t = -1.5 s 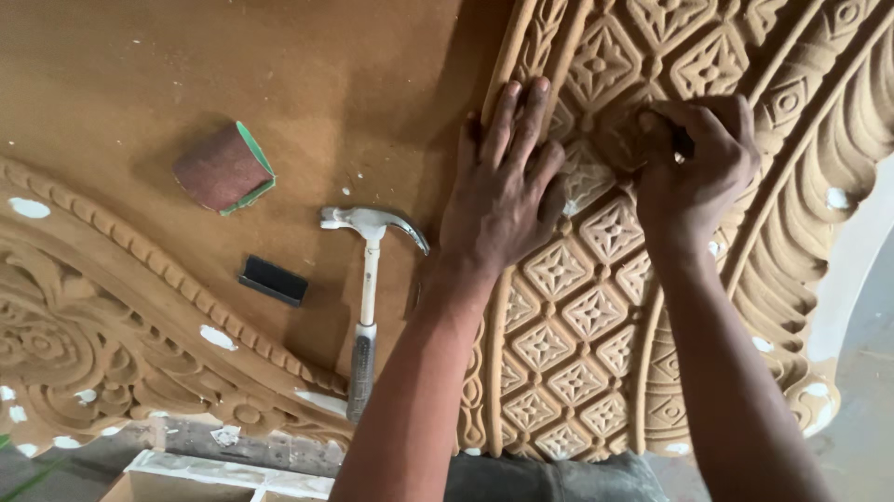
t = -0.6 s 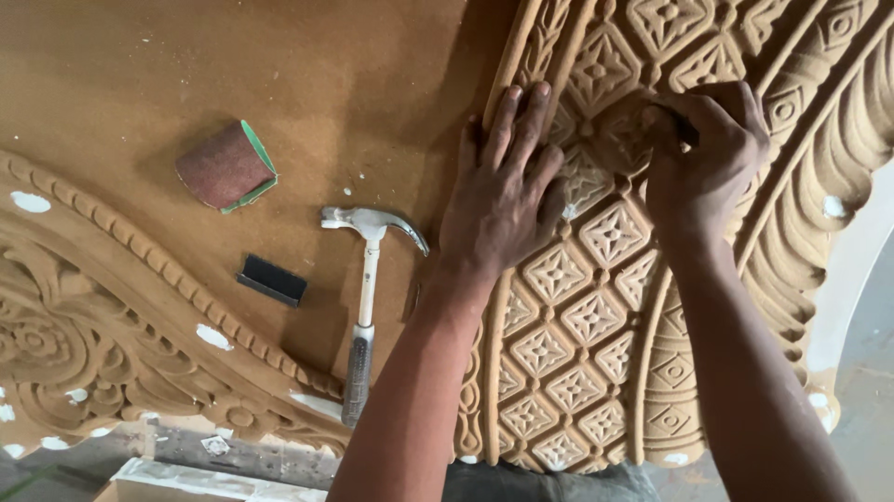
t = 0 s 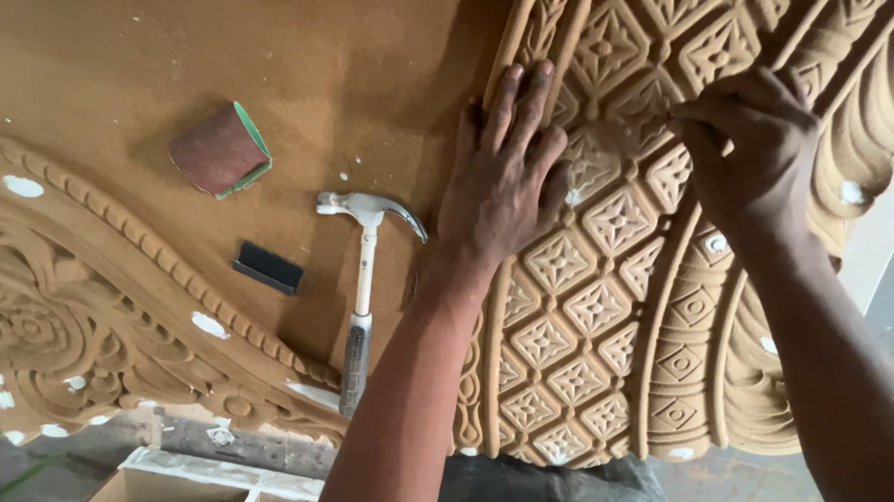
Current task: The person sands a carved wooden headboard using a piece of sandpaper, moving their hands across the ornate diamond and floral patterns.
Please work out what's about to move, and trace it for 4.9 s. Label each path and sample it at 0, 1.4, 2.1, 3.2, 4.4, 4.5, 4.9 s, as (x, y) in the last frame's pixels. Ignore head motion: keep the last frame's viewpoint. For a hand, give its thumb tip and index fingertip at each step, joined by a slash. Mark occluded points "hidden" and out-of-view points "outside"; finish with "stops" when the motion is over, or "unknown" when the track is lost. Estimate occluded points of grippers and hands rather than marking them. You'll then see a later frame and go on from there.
small folded dark gray sandpaper: (676, 120) (670, 125) (669, 146) (672, 137) (654, 135) (648, 139) (638, 137)
left hand: (568, 161)/(544, 141) (558, 153)/(537, 149) (553, 150)/(534, 142) (559, 151)/(534, 144) (555, 153)/(532, 130) (555, 153)/(533, 126) (553, 161)/(527, 136)
right hand: (682, 100)/(675, 107) (679, 129)/(692, 100) (652, 126)/(652, 131) (647, 114)/(647, 114) (647, 105)/(641, 116) (647, 107)/(637, 117) (643, 128)/(627, 130)

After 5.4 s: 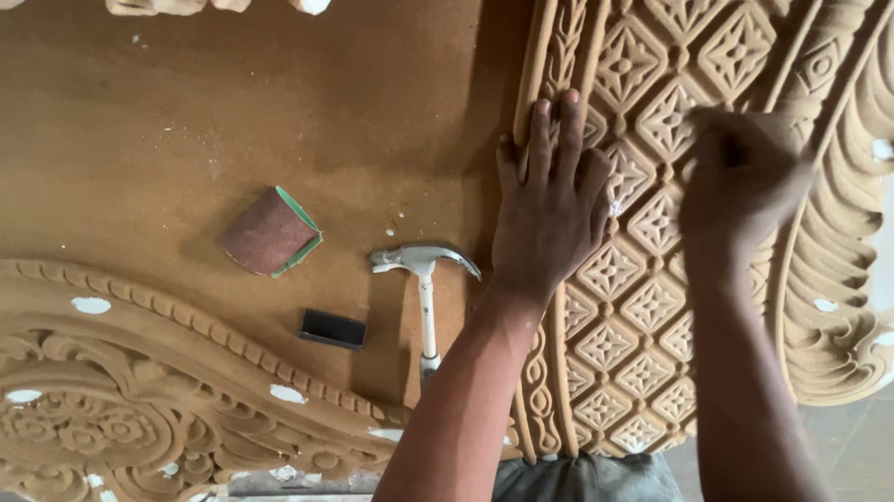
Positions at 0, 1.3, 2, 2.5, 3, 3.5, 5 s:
small folded dark gray sandpaper: (724, 144) (734, 131) (757, 265) (749, 325) (708, 347) (688, 361) (704, 361)
left hand: (611, 174)/(583, 155) (626, 170)/(591, 159) (687, 282)/(730, 258) outside outside outside (720, 369)/(723, 331)
right hand: (724, 109)/(704, 114) (722, 106)/(716, 103) (748, 261)/(766, 246) (738, 322)/(750, 310) (703, 342)/(714, 329) (684, 357)/(696, 343) (717, 358)/(700, 331)

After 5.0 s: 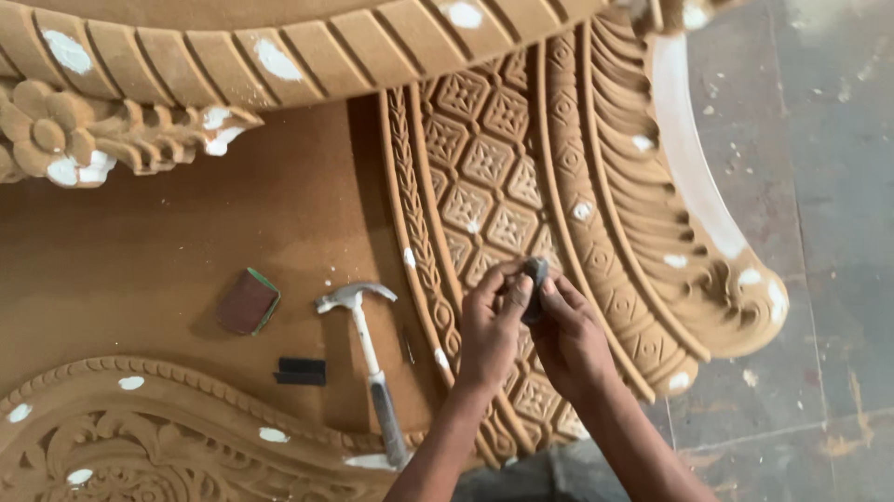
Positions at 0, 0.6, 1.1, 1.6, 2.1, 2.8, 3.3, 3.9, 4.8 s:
small folded dark gray sandpaper: (534, 286) (531, 235) (541, 234) (560, 297) (561, 332) (532, 267) (582, 273) (627, 349) (622, 317)
left hand: (529, 281)/(530, 258) (531, 243)/(533, 235) (542, 234)/(556, 224) (546, 305)/(556, 289) (568, 325)/(566, 334) (531, 244)/(525, 241) (569, 262)/(562, 259) (647, 404)/(628, 419) (619, 342)/(605, 324)
right hand: (551, 285)/(532, 269) (568, 226)/(558, 213) (563, 229)/(557, 227) (572, 298)/(569, 281) (619, 291)/(600, 289) (622, 231)/(619, 214) (566, 280)/(570, 258) (615, 360)/(660, 356) (600, 314)/(620, 292)

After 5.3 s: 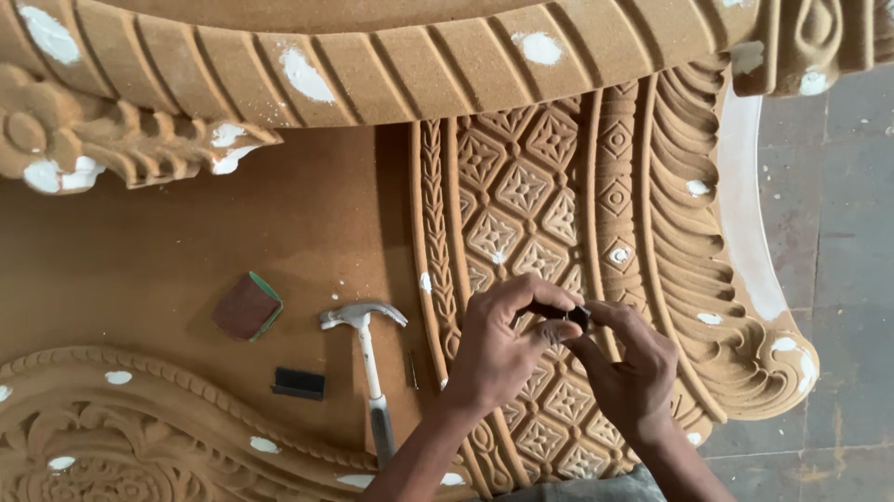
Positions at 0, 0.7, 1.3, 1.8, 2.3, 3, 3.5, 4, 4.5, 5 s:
small folded dark gray sandpaper: (570, 317) (557, 224) (569, 252) (563, 252) (610, 169) (615, 130) (617, 132) (606, 149) (594, 165) (598, 160)
left hand: (584, 323)/(573, 309) (539, 229)/(532, 201) (557, 246)/(550, 235) (548, 249)/(541, 238) (493, 162)/(504, 133) (505, 146)/(521, 126) (500, 143)/(513, 117) (501, 151)/(510, 130) (528, 183)/(513, 116) (510, 142)/(514, 111)
right hand: (564, 334)/(583, 304) (557, 245)/(558, 224) (583, 256)/(563, 245) (571, 257)/(565, 250) (583, 154)/(591, 151) (588, 123)/(588, 123) (599, 117)/(599, 123) (585, 131)/(584, 135) (573, 150)/(575, 154) (581, 149)/(574, 146)

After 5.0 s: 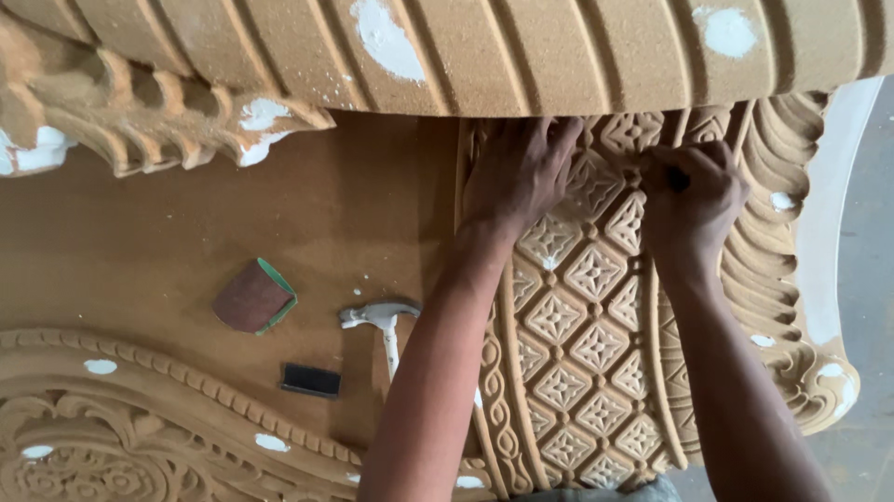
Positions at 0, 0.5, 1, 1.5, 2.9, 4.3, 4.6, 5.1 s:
small folded dark gray sandpaper: (675, 176) (628, 158) (629, 164) (611, 147) (652, 128) (664, 143) (691, 128) (704, 140)
left hand: (567, 143)/(577, 106) (554, 142)/(577, 103) (548, 145)/(574, 99) (545, 150)/(576, 101) (566, 140)/(565, 96) (560, 142)/(574, 102) (595, 191)/(590, 110) (580, 187)/(587, 104)
right hand: (654, 159)/(647, 156) (634, 163)/(635, 155) (629, 165)/(636, 163) (617, 148)/(618, 142) (624, 104)/(648, 80) (641, 126)/(638, 128) (673, 117)/(673, 149) (676, 120)/(668, 131)

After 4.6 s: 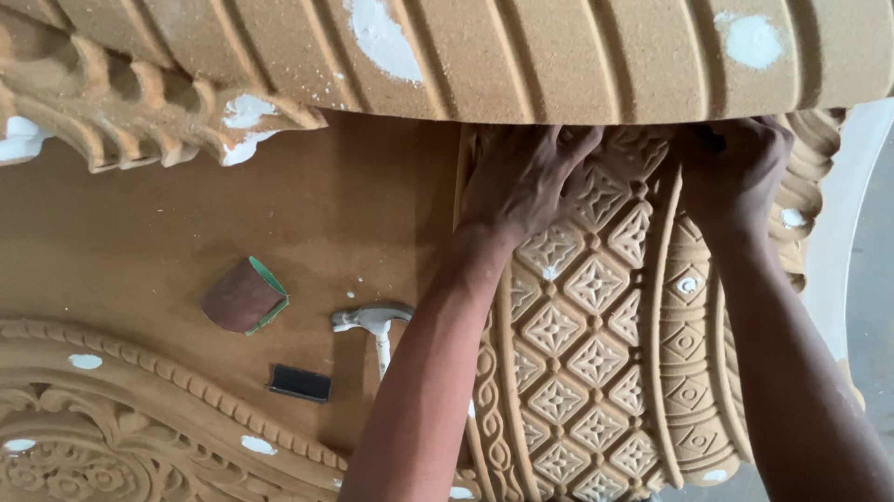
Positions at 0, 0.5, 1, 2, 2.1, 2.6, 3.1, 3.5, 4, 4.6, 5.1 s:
small folded dark gray sandpaper: (707, 138) (722, 151) (710, 132) (678, 140) (666, 139) (660, 143) (667, 146) (704, 148) (683, 167) (679, 174) (684, 168)
left hand: (604, 198)/(604, 114) (589, 194)/(600, 108) (567, 166)/(606, 104) (593, 177)/(603, 107) (593, 174)/(603, 106) (596, 169)/(604, 107) (593, 165)/(607, 107) (579, 163)/(598, 107) (576, 161)/(596, 107) (570, 158)/(593, 99) (578, 170)/(592, 108)
right hand: (689, 126)/(687, 158) (693, 129)/(684, 140) (686, 110)/(684, 123) (689, 133)/(681, 140) (671, 139)/(662, 139) (677, 149)/(669, 147) (672, 151)/(668, 143) (671, 131)/(671, 133) (669, 148)/(658, 150) (651, 153)/(649, 153) (662, 142)/(657, 150)

